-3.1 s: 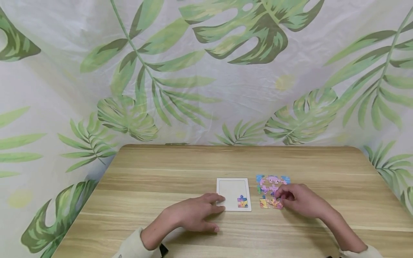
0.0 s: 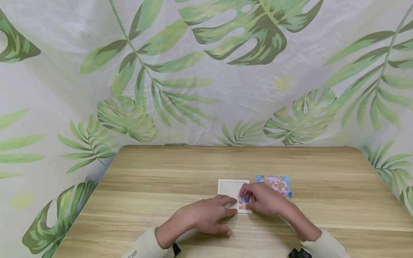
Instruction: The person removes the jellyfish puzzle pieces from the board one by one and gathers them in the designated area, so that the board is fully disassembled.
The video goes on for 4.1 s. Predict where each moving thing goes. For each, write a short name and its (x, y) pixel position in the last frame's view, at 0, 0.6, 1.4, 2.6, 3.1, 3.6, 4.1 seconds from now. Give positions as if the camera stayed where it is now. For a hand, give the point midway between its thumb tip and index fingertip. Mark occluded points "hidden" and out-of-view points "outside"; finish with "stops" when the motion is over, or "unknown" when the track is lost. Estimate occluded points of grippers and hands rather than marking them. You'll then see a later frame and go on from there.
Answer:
blue, pink and yellow corner puzzle piece: (244, 204) (247, 203) (272, 204) (291, 205) (290, 205) (289, 205) hidden
right hand: (237, 201) (241, 196) (263, 198) (281, 200) stops

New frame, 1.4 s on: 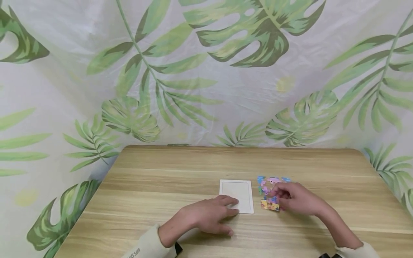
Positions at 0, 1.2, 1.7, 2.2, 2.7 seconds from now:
blue, pink and yellow corner puzzle piece: (274, 204) (292, 206) (291, 206) (290, 206) hidden
right hand: (265, 198) (282, 200) stops

